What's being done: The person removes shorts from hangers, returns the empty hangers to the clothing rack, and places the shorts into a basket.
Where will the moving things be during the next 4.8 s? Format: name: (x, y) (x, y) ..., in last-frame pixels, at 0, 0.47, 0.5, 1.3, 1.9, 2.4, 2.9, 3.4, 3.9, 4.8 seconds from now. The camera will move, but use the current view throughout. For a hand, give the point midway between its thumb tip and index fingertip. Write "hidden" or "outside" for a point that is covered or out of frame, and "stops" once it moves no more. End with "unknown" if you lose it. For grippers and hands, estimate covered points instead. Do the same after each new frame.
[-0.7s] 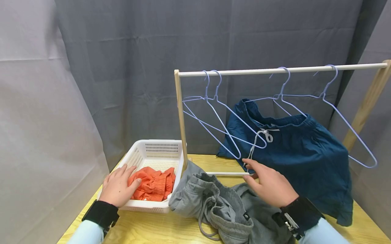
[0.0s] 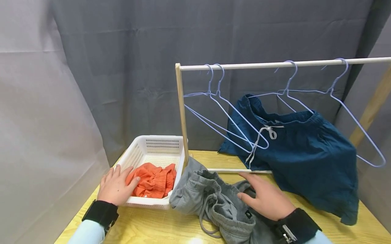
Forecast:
gray drawstring shorts: (229, 204) (229, 204) (229, 204) (226, 202) (227, 204) (228, 206) (227, 205) (224, 205) (222, 208) (201, 187)
left hand: (144, 171) (143, 171) (143, 171) (143, 171) (143, 171) (140, 172) (136, 175) stops
right hand: (242, 181) (220, 192) (219, 194) (214, 195) (213, 198) (212, 198) (212, 200) (212, 203) (213, 204) (208, 177)

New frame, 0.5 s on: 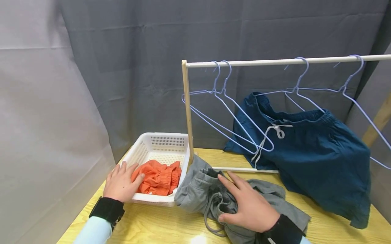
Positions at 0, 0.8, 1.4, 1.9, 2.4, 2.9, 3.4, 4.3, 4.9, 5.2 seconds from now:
gray drawstring shorts: (232, 201) (232, 201) (232, 204) (234, 205) (233, 204) (229, 204) (226, 207) (205, 186) (186, 158) (173, 142)
left hand: (148, 168) (148, 168) (148, 168) (145, 169) (141, 171) stops
right hand: (224, 193) (219, 194) (218, 196) (217, 197) (217, 199) (217, 202) (218, 202) (213, 175) (199, 154) (188, 139)

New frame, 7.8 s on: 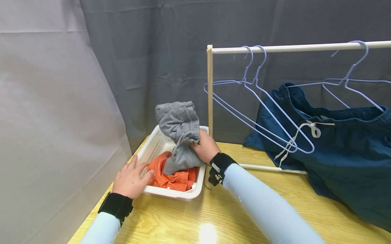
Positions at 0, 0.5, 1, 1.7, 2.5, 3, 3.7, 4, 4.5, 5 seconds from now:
gray drawstring shorts: (181, 138) (175, 148) (174, 155) (174, 157) (178, 157) stops
right hand: (193, 135) (191, 144) (189, 151) (188, 154) (192, 147) (204, 160) (266, 174) (292, 182) (302, 189) unknown

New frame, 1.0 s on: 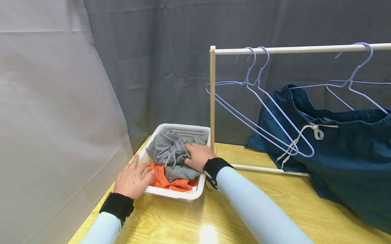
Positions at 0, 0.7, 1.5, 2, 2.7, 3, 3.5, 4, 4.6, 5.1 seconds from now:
right hand: (191, 152) (190, 154) (193, 147) (206, 160) (267, 176) (294, 184) (304, 192) unknown

